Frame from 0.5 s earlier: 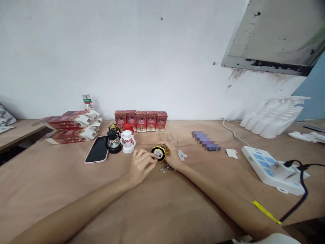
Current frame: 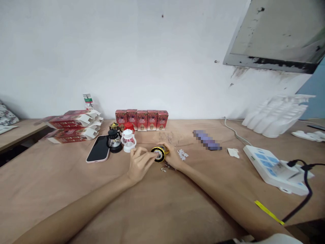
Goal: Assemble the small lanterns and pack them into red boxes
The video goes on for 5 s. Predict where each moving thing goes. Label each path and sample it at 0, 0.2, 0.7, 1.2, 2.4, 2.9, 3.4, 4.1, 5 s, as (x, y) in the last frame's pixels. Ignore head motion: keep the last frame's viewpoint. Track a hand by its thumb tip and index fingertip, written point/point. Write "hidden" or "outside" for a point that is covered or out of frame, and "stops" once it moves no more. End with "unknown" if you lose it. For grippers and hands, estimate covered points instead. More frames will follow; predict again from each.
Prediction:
gold mini lantern: (160, 153) (159, 154) (163, 147) (163, 148) (162, 150) (163, 147) (162, 150) stops
left hand: (155, 156)/(156, 156) (154, 156)/(155, 157) (160, 168)/(159, 169) (163, 169)/(160, 169) (157, 156)/(159, 154) (166, 168)/(164, 168) (160, 158)/(157, 158) (157, 155)/(157, 156) (157, 158)/(155, 144)

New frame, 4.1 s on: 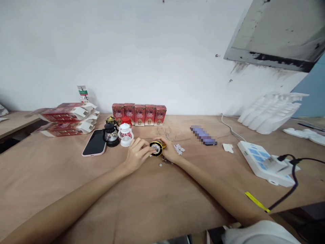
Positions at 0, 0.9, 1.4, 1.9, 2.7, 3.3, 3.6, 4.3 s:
gold mini lantern: (157, 147) (158, 145) (145, 144) (145, 143) (141, 140) (147, 146) (144, 143) (144, 143)
left hand: (154, 150)/(153, 150) (154, 153)/(152, 138) (150, 148)/(147, 137) (148, 147)/(145, 141) (148, 143)/(143, 137) (151, 153)/(149, 143) (148, 147)/(146, 141) (147, 147)/(145, 141)
right hand: (159, 149)/(152, 142) (158, 148)/(152, 141) (158, 144)/(157, 137) (159, 151)/(157, 151) (182, 135)/(192, 125) (167, 147)/(163, 143) (168, 146)/(169, 138) (174, 149)/(167, 145)

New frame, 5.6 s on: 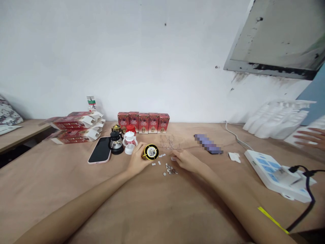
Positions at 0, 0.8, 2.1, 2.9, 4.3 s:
gold mini lantern: (151, 152) (150, 152) (157, 159) (157, 163) (156, 158)
white battery cover: (173, 158) (171, 156) (161, 160) (160, 165) hidden
left hand: (152, 157)/(151, 150) (152, 157)/(151, 150) (158, 162)/(159, 154) (158, 163)/(160, 155) (157, 161)/(156, 152)
right hand: (175, 159)/(170, 158) (171, 158)/(172, 158) (162, 159)/(161, 161) (159, 162)/(163, 157) (166, 160)/(162, 160)

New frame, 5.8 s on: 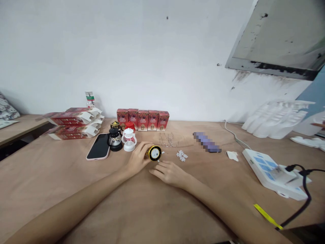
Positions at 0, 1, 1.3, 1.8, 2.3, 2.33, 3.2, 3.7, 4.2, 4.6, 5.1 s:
left hand: (152, 154)/(155, 147) (152, 154)/(154, 146) (152, 157)/(156, 148) (155, 159)/(158, 151) (156, 159)/(158, 152) (156, 159)/(158, 152) (154, 157)/(159, 155) (151, 156)/(160, 151) (155, 154)/(149, 146) (151, 145)/(143, 143) (152, 146)/(146, 145)
right hand: (155, 171)/(151, 173) (157, 170)/(155, 172) (163, 169)/(158, 169) (162, 162)/(159, 163) (161, 163)/(159, 165) (161, 163)/(159, 165) (164, 163)/(161, 170) (177, 146)/(174, 143) (175, 146)/(171, 145) (176, 141)/(174, 140) (173, 143)/(173, 143)

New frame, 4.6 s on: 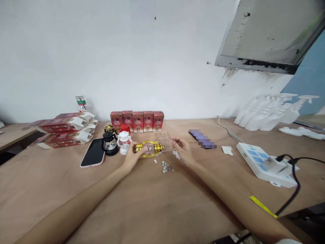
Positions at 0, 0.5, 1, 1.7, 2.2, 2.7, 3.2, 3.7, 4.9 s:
thin wire lantern handle: (168, 144) (166, 146) (166, 147) (167, 147) (167, 149) (167, 149) (168, 151) (164, 135) hidden
left hand: (147, 147)/(140, 146) (148, 148)/(142, 147) (149, 149)/(142, 148) (151, 151)/(144, 148) (151, 152)/(144, 148) (151, 151)/(145, 148) (152, 153)/(145, 149) (154, 158)/(150, 151) (76, 134)/(76, 127)
right hand: (172, 141)/(170, 140) (169, 144)/(169, 143) (170, 144)/(170, 144) (170, 144)/(171, 145) (169, 145)/(168, 146) (170, 146)/(169, 148) (168, 148)/(167, 148) (170, 131)/(169, 130) (147, 148)/(136, 144)

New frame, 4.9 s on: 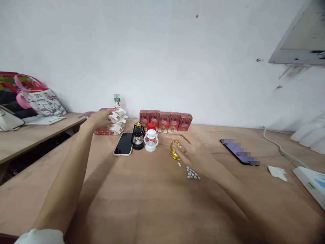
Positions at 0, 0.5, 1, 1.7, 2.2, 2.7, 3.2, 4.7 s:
gold mini lantern: (177, 150) (184, 151) stops
red cardboard lantern box: (104, 115) (101, 119) (99, 107) (168, 131) (179, 140) (182, 139) (184, 137) (180, 142)
left hand: (112, 124)/(113, 118) (110, 122)/(105, 116) (112, 111)/(102, 100) (160, 140)/(177, 119) (175, 151)/(186, 135) (177, 151)/(184, 133) (181, 145)/(181, 131) (181, 147)/(184, 134)

